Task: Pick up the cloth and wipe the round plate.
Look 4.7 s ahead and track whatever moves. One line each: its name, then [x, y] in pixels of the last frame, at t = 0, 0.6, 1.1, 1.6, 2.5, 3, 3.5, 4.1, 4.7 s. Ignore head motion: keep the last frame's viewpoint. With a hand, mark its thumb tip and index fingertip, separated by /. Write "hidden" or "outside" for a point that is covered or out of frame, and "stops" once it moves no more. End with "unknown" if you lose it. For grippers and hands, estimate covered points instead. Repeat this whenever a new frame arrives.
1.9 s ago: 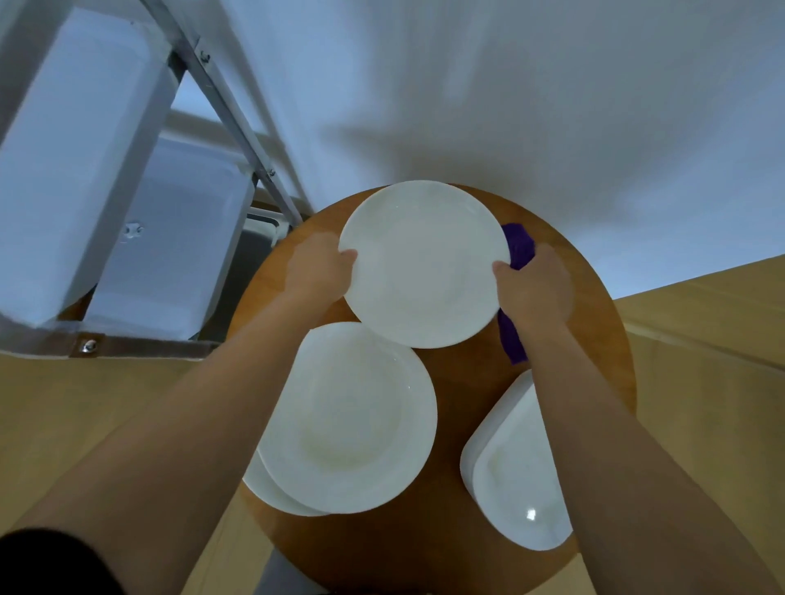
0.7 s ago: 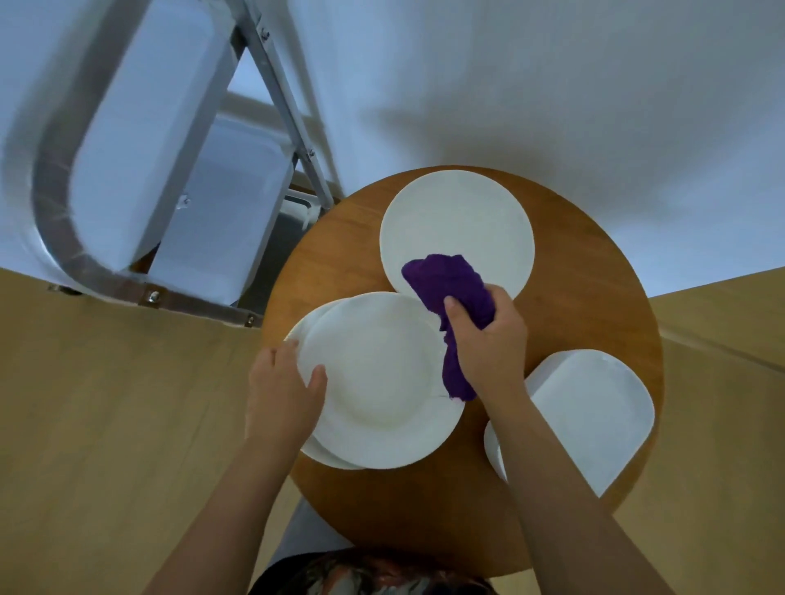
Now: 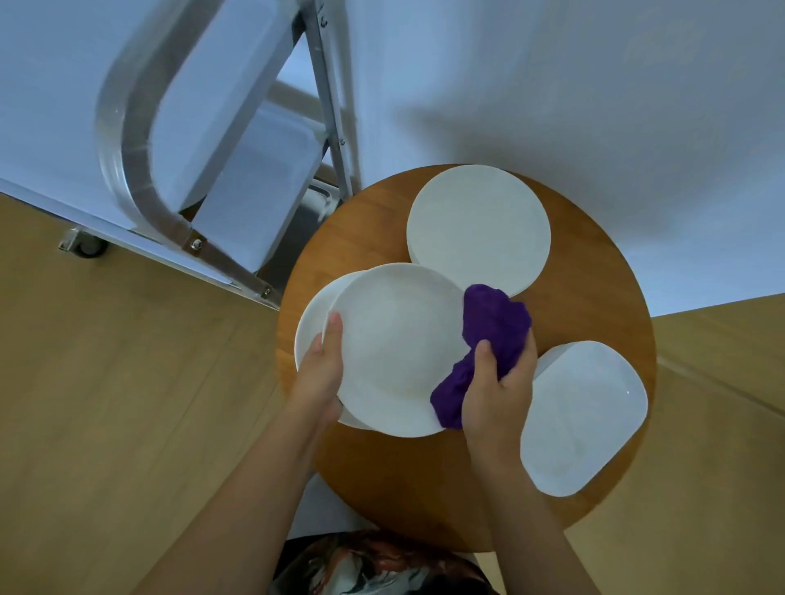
purple cloth: [485, 343] [400, 295] [427, 373] [419, 354] [390, 382] [525, 367] [508, 269] [424, 292] [494, 314]
round white plate: [405, 350] [446, 344] [394, 346] [440, 369] [402, 324] [431, 311] [393, 331] [393, 345] [422, 344]
left hand: [337, 308]/[343, 316] [343, 305]/[384, 313] [303, 303]/[354, 302] [361, 305]/[376, 321] [317, 290]/[342, 297] [311, 272]/[352, 295] [307, 260]/[324, 305] [305, 255]/[331, 305] [288, 257]/[369, 306]
right hand: [477, 337]/[516, 318] [373, 305]/[399, 262] [419, 410]/[412, 356] [366, 395]/[356, 338] [390, 412]/[387, 360] [479, 352]/[493, 292] [457, 307]/[495, 248] [419, 332]/[418, 210] [484, 316]/[483, 264]

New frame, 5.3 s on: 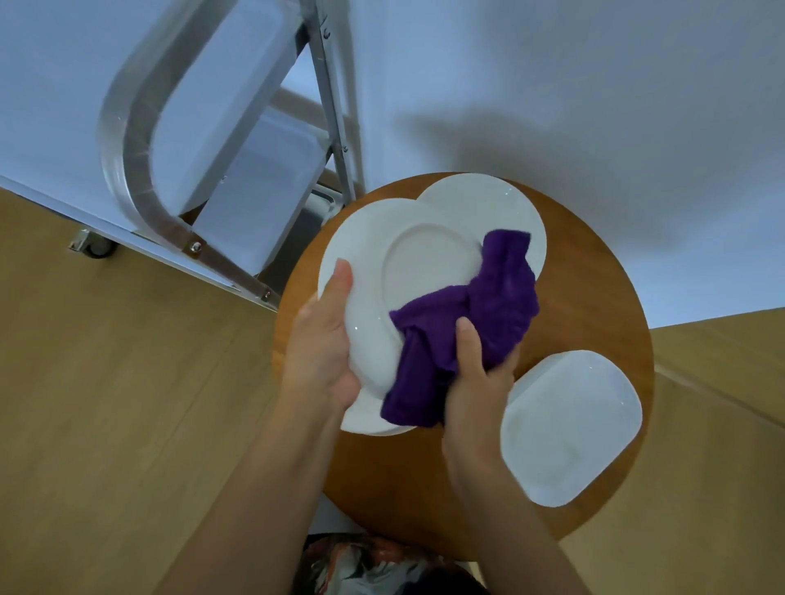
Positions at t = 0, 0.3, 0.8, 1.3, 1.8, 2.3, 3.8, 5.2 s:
purple cloth: [460, 321] [467, 324] [383, 313] [514, 327] [464, 283] [506, 339] [533, 296] [443, 365]
round white plate: [411, 298] [427, 315] [375, 301] [399, 300] [416, 264] [419, 305] [470, 240] [474, 236]
round white plate: [365, 420] [365, 420] [365, 420] [365, 420] [365, 420] [365, 420] [365, 420] [367, 332]
left hand: [348, 260]/[369, 262] [383, 283]/[395, 289] [331, 262]/[349, 271] [304, 266]/[348, 258] [390, 228]/[409, 238] [355, 266]/[377, 256] [421, 205]/[423, 212] [314, 335]/[311, 337]
right hand: [461, 314]/[495, 299] [467, 280]/[515, 261] [362, 345]/[377, 292] [495, 305]/[508, 286] [435, 326]/[461, 296] [519, 330]/[515, 308] [544, 274]/[535, 272] [447, 342]/[446, 336]

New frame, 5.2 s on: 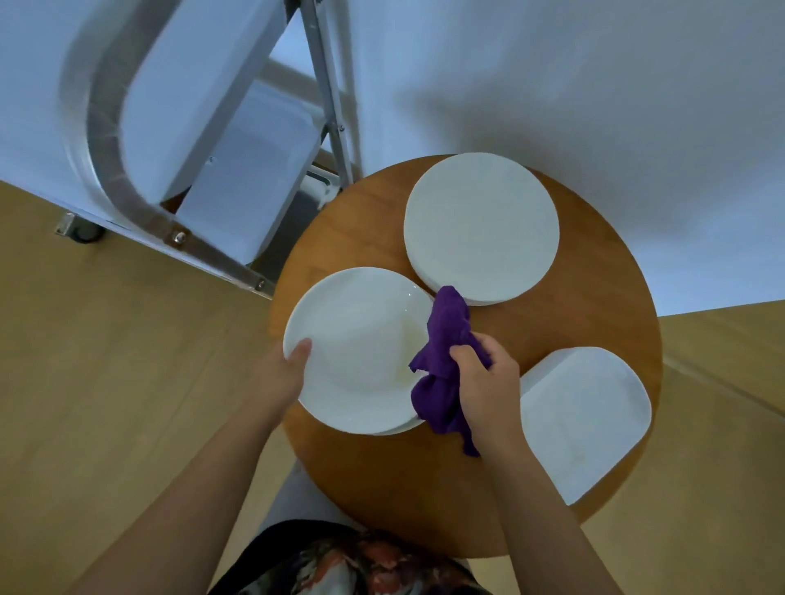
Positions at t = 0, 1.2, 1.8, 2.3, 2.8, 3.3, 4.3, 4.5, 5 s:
purple cloth: [445, 364] [428, 407] [417, 409] [431, 411] [451, 319] [292, 302] [311, 400] [356, 299] hidden
round white plate: [364, 351] [385, 349] [383, 345] [377, 345] [395, 361] [384, 343] [449, 319] [465, 308] [492, 216]
left hand: [309, 330]/[306, 332] [310, 342]/[291, 344] [307, 331]/[302, 342] [306, 307]/[323, 308] [290, 334]/[331, 326] [262, 312]/[309, 299] [234, 217]/[354, 291] [225, 197]/[387, 235] unknown
right hand: [450, 341]/[449, 334] [447, 383]/[452, 378] [436, 384]/[440, 381] [446, 390]/[461, 378] [397, 331]/[460, 314] [273, 350]/[281, 295] [285, 522]/[242, 404] [318, 416]/[271, 291] unknown

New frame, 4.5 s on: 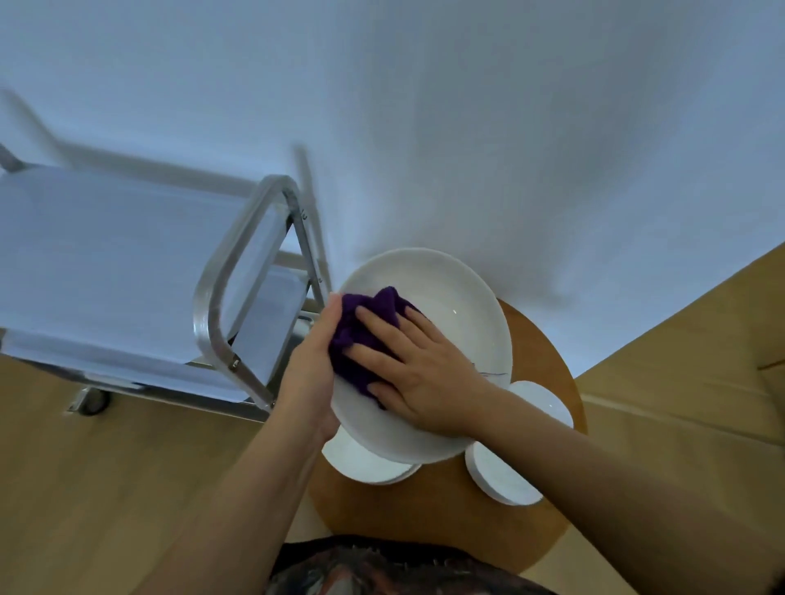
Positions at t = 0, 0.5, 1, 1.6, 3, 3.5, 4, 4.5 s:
purple cloth: [370, 331] [437, 318] [418, 334] [478, 347] [491, 249] [487, 233] [453, 287] [397, 267]
round white plate: [420, 353] [422, 306] [413, 285] [374, 278] [401, 253] [417, 313] [392, 237] [376, 261]
left hand: [339, 301]/[376, 311] [337, 280]/[365, 282] [319, 225]/[361, 249] [266, 234]/[302, 243] [280, 214]/[330, 241] [356, 258]/[393, 252] [364, 211]/[378, 216] [359, 239]/[372, 241]
right hand: [365, 375]/[340, 337] [391, 372]/[431, 296] [390, 376]/[390, 312] [456, 304]/[463, 295] [469, 247]/[504, 197] [461, 240]/[470, 169] [450, 264]/[479, 262] [367, 291]/[368, 211]

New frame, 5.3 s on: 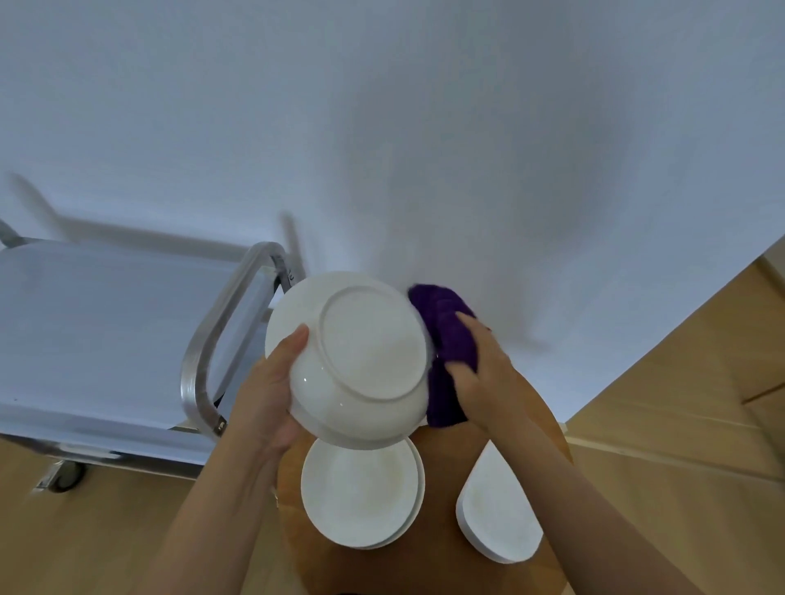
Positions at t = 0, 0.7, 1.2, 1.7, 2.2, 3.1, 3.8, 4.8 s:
purple cloth: [446, 346] [469, 386] [491, 428] [482, 420] [464, 429] [431, 461] [423, 484] [403, 463]
round white plate: [352, 359] [413, 369] [417, 386] [416, 370] [411, 366] stops
round white plate: [359, 491] [359, 491] [359, 491] [359, 491] [359, 491] [361, 481] [366, 479] [365, 468]
left hand: [310, 333]/[327, 326] [413, 407]/[394, 422] [394, 414]/[373, 373] [376, 396]/[378, 389] [371, 375]/[362, 372] [322, 459]/[310, 462] [320, 461]/[310, 460] [313, 448]/[333, 446]
right hand: [449, 353]/[450, 310] [469, 350]/[452, 360] [465, 393]/[476, 378] [465, 381]/[476, 379] [454, 385]/[462, 392] [430, 439]/[443, 431] [422, 460]/[439, 448] [380, 478]/[409, 425]

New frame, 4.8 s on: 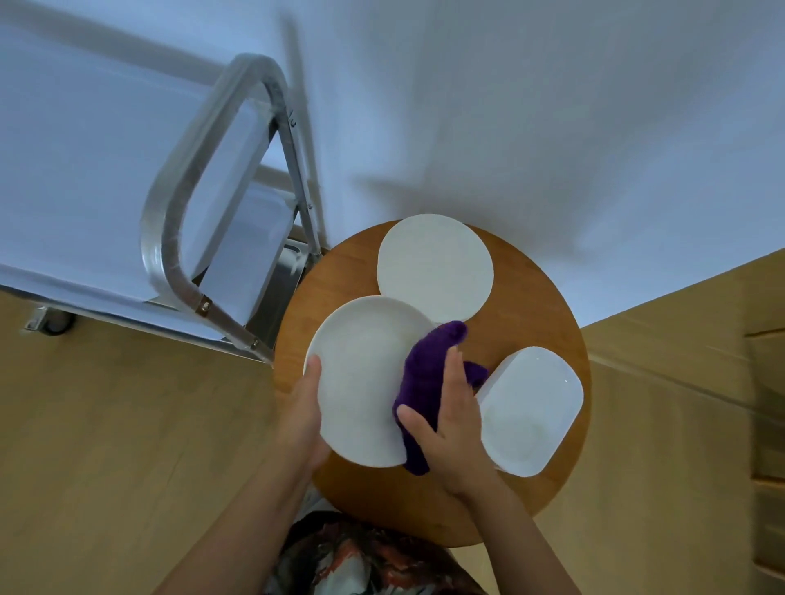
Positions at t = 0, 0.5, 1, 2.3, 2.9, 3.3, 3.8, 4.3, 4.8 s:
purple cloth: [428, 386] [392, 310] [369, 352] [464, 330] [440, 343] [547, 375] [591, 308] [495, 281] [544, 275]
round white plate: [378, 380] [408, 364] [395, 306] [440, 281] [406, 291] [430, 266] [384, 277] [398, 337] [428, 246]
left hand: [317, 351]/[340, 348] [327, 340]/[360, 331] [293, 271]/[356, 273] [332, 247]/[374, 228] [297, 201]/[347, 209] [269, 160]/[339, 189] [261, 171]/[289, 245] [393, 216]/[328, 279] [272, 159]/[350, 209]
right hand: [399, 402]/[439, 342] [359, 319]/[402, 258] [385, 406]/[352, 354] [402, 363]/[481, 278] [426, 377]/[439, 338] [470, 368]/[510, 264] [547, 287]/[606, 235] [432, 324]/[435, 115] [557, 197]/[546, 180]

